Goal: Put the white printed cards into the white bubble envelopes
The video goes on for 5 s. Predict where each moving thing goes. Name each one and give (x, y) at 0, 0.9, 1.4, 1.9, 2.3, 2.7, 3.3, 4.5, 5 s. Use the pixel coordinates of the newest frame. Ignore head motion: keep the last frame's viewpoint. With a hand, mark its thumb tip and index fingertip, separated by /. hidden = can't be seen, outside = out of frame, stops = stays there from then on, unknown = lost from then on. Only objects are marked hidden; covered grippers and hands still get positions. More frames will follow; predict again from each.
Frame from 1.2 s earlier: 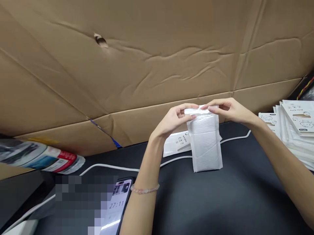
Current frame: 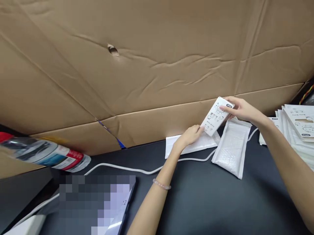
white bubble envelope with torn flap: (232, 148) (232, 148) (232, 148) (232, 148) (232, 148) (232, 148) (232, 148) (232, 148) (233, 116)
white bubble envelope: (192, 144) (188, 140) (193, 132) (202, 144) (186, 143) (182, 121) (185, 132) (189, 159) (188, 161)
white printed Hello Kitty card: (217, 116) (225, 68) (226, 77) (223, 92) (219, 89) hidden hidden hidden hidden
left hand: (206, 130)/(205, 129) (200, 118)/(196, 111) (205, 116)/(202, 111) (200, 101)/(207, 114) (196, 103)/(198, 120) (181, 89)/(191, 100) (173, 92)/(192, 105) (185, 129)/(187, 131) (225, 149)/(225, 135)
right hand: (220, 109)/(218, 105) (238, 64)/(236, 53) (236, 70)/(235, 64) (234, 79)/(236, 71) (229, 81)/(235, 68) (188, 112)/(190, 115) (197, 112)/(187, 113) (239, 121)/(240, 121) (241, 88)/(241, 92)

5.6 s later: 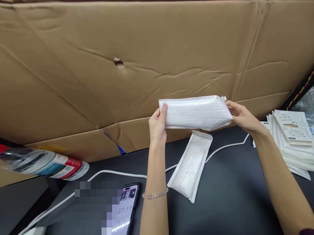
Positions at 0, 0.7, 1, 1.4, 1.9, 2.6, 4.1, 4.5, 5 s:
white bubble envelope with torn flap: (195, 112) (189, 115) (196, 114) (177, 133) (169, 144) (187, 152) stops
white bubble envelope: (191, 165) (191, 165) (191, 165) (191, 165) (191, 165) (229, 119) (178, 122) (172, 123) (176, 122)
white printed Hello Kitty card: hidden hidden hidden (240, 126) (232, 159) stops
left hand: (167, 104)/(171, 109) (157, 100)/(171, 107) (157, 102)/(158, 120) (147, 122)/(149, 129) (144, 136)/(142, 136) (168, 135)/(164, 138) (154, 113)/(155, 112) (149, 109)/(141, 127) (152, 107)/(145, 125)
right hand: (220, 117)/(217, 110) (207, 120)/(204, 118) (214, 114)/(215, 112) (243, 109)/(240, 110) (211, 135)/(212, 136) (247, 97)/(247, 104) (198, 126)/(205, 129) (192, 133)/(197, 134) (192, 132)/(193, 129)

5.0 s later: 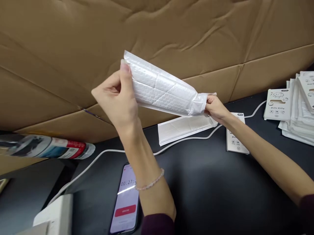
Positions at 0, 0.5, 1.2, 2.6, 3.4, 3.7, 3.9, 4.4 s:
white bubble envelope with torn flap: (186, 129) (186, 129) (186, 129) (179, 125) (183, 123) (181, 121) (182, 119) (181, 112)
white bubble envelope: (164, 88) (126, 96) (177, 113) (196, 160) stops
white printed Hello Kitty card: hidden (191, 95) (243, 91) (217, 106) (214, 105) (212, 106) (210, 106) (206, 98)
left hand: (126, 67)/(122, 97) (64, 85)/(77, 91) (137, 107)/(146, 102) (203, 121)/(198, 109) (203, 108)/(200, 104) (196, 102)/(197, 104) (198, 100)/(200, 102) (196, 89)/(197, 91)
right hand: (192, 106)/(193, 103) (199, 86)/(199, 94) (257, 82)/(254, 88) (229, 93)/(231, 94) (223, 92)/(232, 92) (220, 92)/(229, 94) (219, 95)/(223, 92) (207, 104)/(210, 79)

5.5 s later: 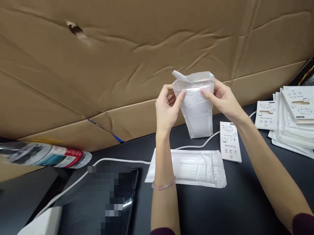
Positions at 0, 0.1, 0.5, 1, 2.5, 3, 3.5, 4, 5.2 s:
white bubble envelope with torn flap: (196, 106) (194, 108) (196, 116) (188, 121) (219, 126) stops
white bubble envelope: (187, 168) (187, 168) (187, 168) (187, 168) (187, 172) (192, 152) (191, 151) (192, 151) (189, 138)
white printed Hello Kitty card: (230, 141) (230, 141) (230, 141) (230, 141) (231, 140) (227, 91) (218, 100) (219, 103) hidden
left hand: (187, 91)/(181, 91) (187, 93)/(181, 89) (195, 106)/(187, 100) (187, 97)/(186, 97) (216, 156)/(210, 153) (195, 108)/(196, 121) (194, 104)/(201, 115) (200, 105)/(202, 121) (184, 117)/(185, 108)
right hand: (202, 90)/(196, 79) (201, 94)/(193, 86) (204, 95)/(202, 97) (192, 99)/(191, 100) (221, 116)/(224, 114) (239, 75)/(240, 76) (221, 88)/(221, 86) (214, 92)/(215, 79) (197, 115)/(189, 113)

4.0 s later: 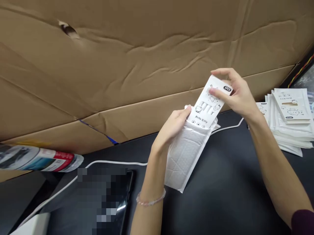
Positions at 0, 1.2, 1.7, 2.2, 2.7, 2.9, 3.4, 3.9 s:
white bubble envelope with torn flap: (216, 126) (216, 126) (216, 126) (196, 132) (206, 117) (213, 106) (229, 102) (199, 119)
white bubble envelope: (187, 151) (184, 138) (184, 132) (163, 133) (171, 142) (171, 144) (173, 136) (162, 147)
left hand: (194, 106)/(197, 121) (179, 118)/(180, 110) (184, 108)/(182, 101) (175, 116)/(171, 117) (189, 132)/(187, 116) (189, 131)/(191, 116) (191, 118)/(194, 111) (203, 129)/(200, 118)
right hand: (207, 93)/(208, 81) (191, 116)/(184, 114) (188, 109)/(190, 110) (205, 120)/(209, 118) (212, 109)/(214, 110) (225, 92)/(227, 91) (238, 80)/(239, 80) (214, 84)/(215, 94)

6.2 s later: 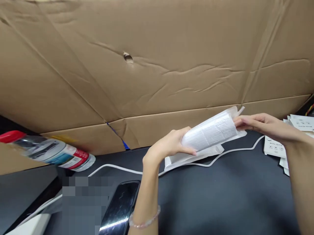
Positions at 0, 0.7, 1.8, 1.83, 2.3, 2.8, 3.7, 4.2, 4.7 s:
white bubble envelope with torn flap: (211, 131) (189, 159) (209, 189) stops
white bubble envelope: (194, 157) hidden (193, 140) (194, 140) (188, 146) (203, 128) (182, 124) (185, 146) (192, 145)
white printed Hello Kitty card: hidden (250, 117) (220, 173) stops
white printed Hello Kitty card: hidden hidden hidden hidden hidden hidden (237, 109) (239, 111) (224, 121)
left hand: (198, 152)/(196, 137) (197, 150)/(190, 152) (203, 142)/(197, 138) (203, 143)/(197, 139) (203, 149)/(200, 141) (183, 134)/(180, 129) (158, 126)/(153, 119) (168, 142)/(163, 137) (173, 139)/(168, 140)
right hand: (240, 121)/(230, 127) (263, 104)/(255, 102) (215, 135)/(214, 139) (215, 137)/(215, 140) (208, 142)/(212, 143) (223, 128)/(223, 127) (257, 97)/(253, 103) (260, 99)/(253, 101) (238, 107)/(235, 110)

